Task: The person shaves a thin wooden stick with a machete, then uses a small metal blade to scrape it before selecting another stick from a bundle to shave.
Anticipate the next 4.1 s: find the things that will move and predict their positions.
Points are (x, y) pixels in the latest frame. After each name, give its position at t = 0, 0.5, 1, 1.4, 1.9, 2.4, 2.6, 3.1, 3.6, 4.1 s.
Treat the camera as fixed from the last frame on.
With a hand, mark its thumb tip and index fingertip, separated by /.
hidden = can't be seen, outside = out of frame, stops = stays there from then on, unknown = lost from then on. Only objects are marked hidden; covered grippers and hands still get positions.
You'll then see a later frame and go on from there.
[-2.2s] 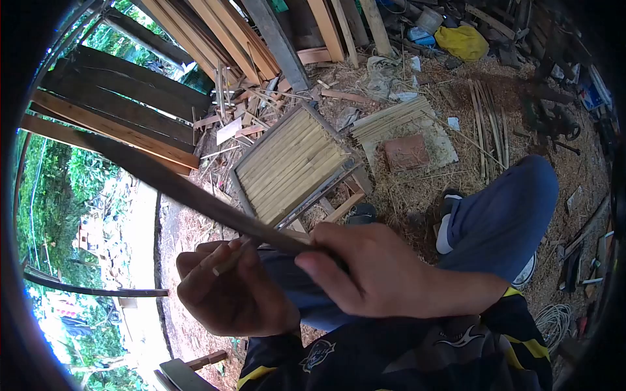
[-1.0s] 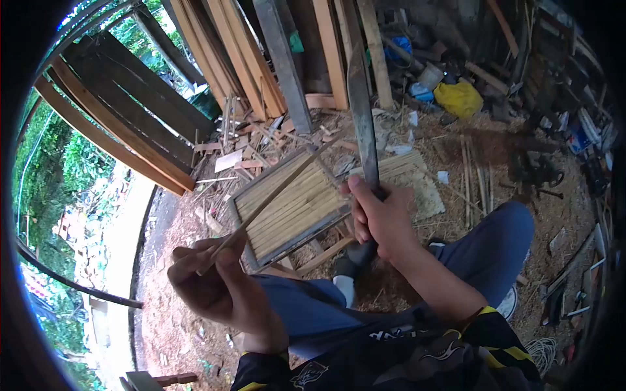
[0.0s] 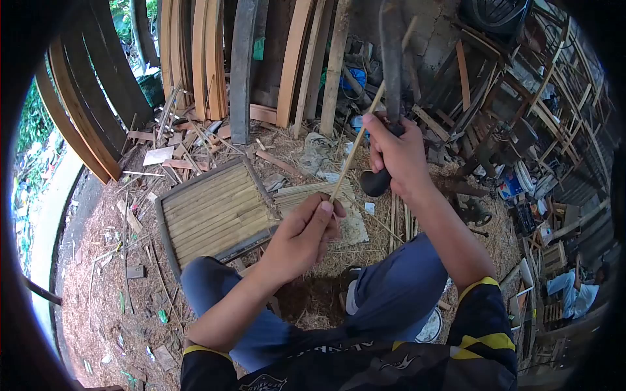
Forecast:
machete with black handle: (393, 93) (302, 136) (312, 154) (329, 144) (383, 94) (355, 109) (355, 118) (375, 110) (315, 183) (385, 115)
thin wooden stick: (366, 125) (337, 88) (350, 89) (357, 91) (366, 112) (357, 115) (358, 111) (367, 128) (355, 112) (371, 128)
left hand: (330, 207)/(336, 217) (314, 158)/(324, 168) (327, 166)/(334, 176) (338, 167)/(344, 178) (339, 186)/(344, 198) (336, 188)/(341, 201) (332, 186)/(338, 198) (341, 198)/(345, 211) (333, 188)/(339, 198) (339, 196)/(343, 209)
right hand: (366, 116)/(371, 128) (337, 157)/(356, 145) (340, 164)/(361, 151) (355, 162)/(375, 157) (393, 122)/(400, 138) (367, 137)/(382, 145) (373, 144)/(386, 151) (389, 134)/(401, 145) (341, 195)/(366, 186) (398, 144)/(408, 156)

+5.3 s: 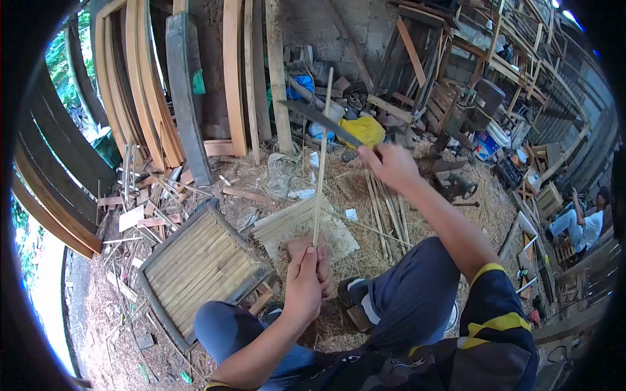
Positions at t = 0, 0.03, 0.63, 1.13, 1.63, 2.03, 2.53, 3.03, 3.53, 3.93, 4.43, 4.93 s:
machete with black handle: (337, 130) (332, 134) (321, 152) (296, 202) (305, 189) (335, 139) (309, 184) (305, 205) (330, 147) (292, 212) (294, 223) (291, 223)
thin wooden stick: (322, 158) (319, 152) (317, 159) (305, 150) (304, 164) (315, 161) (314, 154) (313, 151) (316, 151) (301, 142) (311, 137) (301, 134)
left hand: (311, 244)/(319, 257) (310, 243)/(318, 255) (309, 246)/(319, 259) (300, 244)/(308, 257) (301, 246)/(309, 259) (301, 256)/(308, 268) (306, 241)/(314, 255) (308, 239)/(316, 252) (315, 248)/(323, 262) (305, 231)/(315, 242) (306, 225)/(314, 236) (306, 226)/(314, 234)
right hand: (358, 156)/(374, 162) (360, 158)/(375, 164) (340, 172)/(361, 171) (325, 212)/(346, 199) (328, 205)/(350, 194) (358, 161)/(374, 173) (327, 195)/(350, 187) (329, 213)/(350, 202) (343, 168)/(364, 174) (321, 223)/(345, 209) (323, 222)/(347, 202) (318, 225)/(342, 207)

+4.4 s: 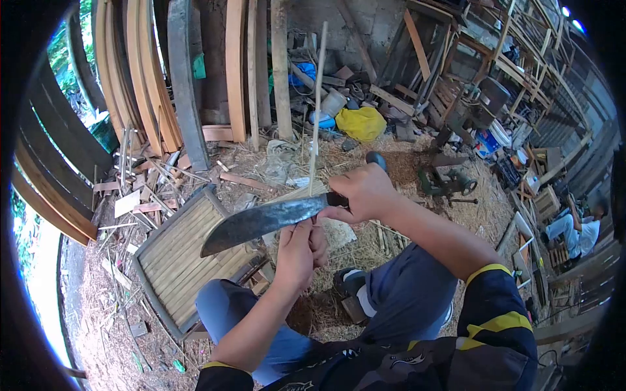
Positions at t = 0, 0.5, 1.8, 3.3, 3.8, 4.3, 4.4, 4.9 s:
machete with black handle: (293, 211) (291, 210) (304, 192) (300, 201) (296, 207) (315, 150) (331, 132) (299, 193)
thin wooden stick: (316, 122) (305, 119) (314, 120) (305, 132) (303, 131) (322, 149) (337, 153) (310, 135)
left hand: (307, 213)/(315, 225) (306, 215)/(315, 223) (308, 216)/(315, 226) (307, 217)/(317, 228) (305, 219)/(314, 232) (323, 236)/(330, 249) (331, 241)/(336, 254) (310, 231)/(317, 240)
right hand: (324, 211)/(349, 191) (319, 214)/(344, 196) (334, 203)/(353, 187) (325, 206)/(344, 191) (323, 208)/(347, 196) (339, 169)/(357, 168) (352, 162)/(368, 166) (334, 204)/(354, 196)

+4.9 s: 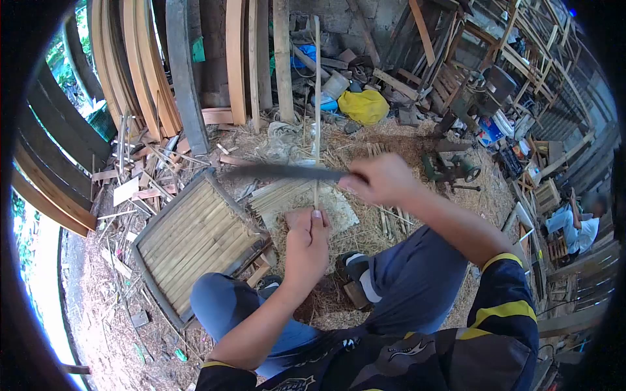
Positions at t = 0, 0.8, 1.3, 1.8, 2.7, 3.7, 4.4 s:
machete with black handle: (305, 173) (308, 157) (307, 154) (297, 157) (371, 114) (339, 147) (313, 189)
thin wooden stick: (318, 112) (317, 114) (310, 114) (303, 112) (317, 183) (299, 203) (304, 199)
left hand: (317, 213)/(324, 223) (314, 211)/(322, 224) (305, 217)/(313, 230) (305, 210)/(316, 224) (288, 238)/(281, 234) (285, 203)/(278, 197) (279, 189)/(279, 183)
right hand: (342, 185)/(362, 177) (334, 166)/(361, 161) (338, 167)/(361, 167) (324, 164)/(347, 155) (380, 122)/(385, 148) (354, 158)/(366, 182) (316, 226)/(317, 222)

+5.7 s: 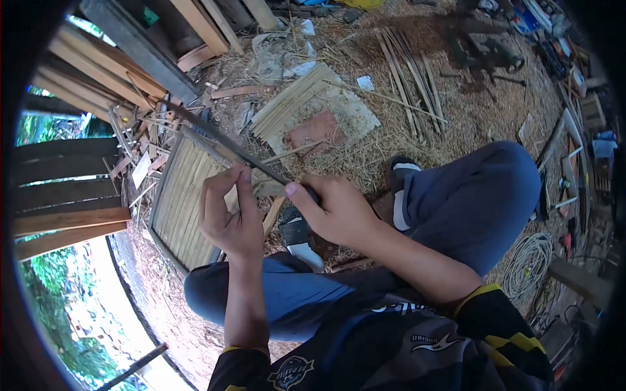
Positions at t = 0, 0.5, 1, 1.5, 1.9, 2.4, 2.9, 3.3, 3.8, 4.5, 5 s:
machete with black handle: (252, 161) (274, 150) (264, 171) (255, 177) (271, 174) (277, 171) (285, 167) (309, 154) (304, 156) (297, 152) (261, 172)
thin wooden stick: (284, 154) (300, 160) (300, 164) (303, 164) (308, 165) (311, 165) (306, 164) (301, 166) (292, 164) (293, 162) (299, 159)
left hand: (241, 175)/(238, 170) (253, 184)/(250, 181) (250, 190)/(251, 188) (249, 191)/(247, 188) (252, 191)/(252, 190) (247, 189)/(246, 185) (245, 187)/(243, 183) (241, 185)/(239, 180) (240, 179)/(235, 174) (245, 179)/(236, 178) (248, 181)/(242, 181)
right hand: (291, 188)/(307, 200) (306, 177)/(320, 190) (299, 194)/(309, 201) (298, 199)/(316, 207) (305, 194)/(322, 203) (306, 193)/(320, 200) (311, 187)/(324, 199) (327, 173)/(336, 188) (322, 180)/(332, 193) (317, 174)/(331, 193) (301, 194)/(315, 206)

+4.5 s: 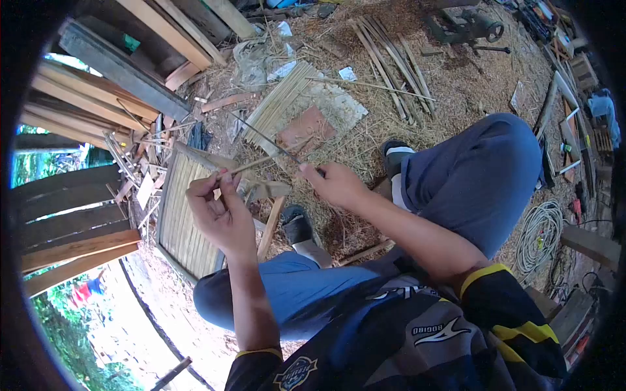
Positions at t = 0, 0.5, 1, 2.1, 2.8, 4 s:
machete with black handle: (280, 150) (242, 172) (266, 165) (239, 168) (284, 149) (302, 147)
thin wooden stick: (269, 158) (274, 154) (284, 156) (286, 159) (264, 165) (243, 166)
left hand: (227, 180)/(218, 181) (229, 182)/(223, 182) (240, 180)/(235, 180) (246, 187)/(241, 185) (227, 183)/(221, 184) (205, 175)/(201, 178)
right hand: (301, 168)/(319, 185) (280, 188)/(300, 198) (288, 176)/(304, 190) (291, 185)/(307, 192) (307, 168)/(320, 179) (322, 166)/(338, 181)

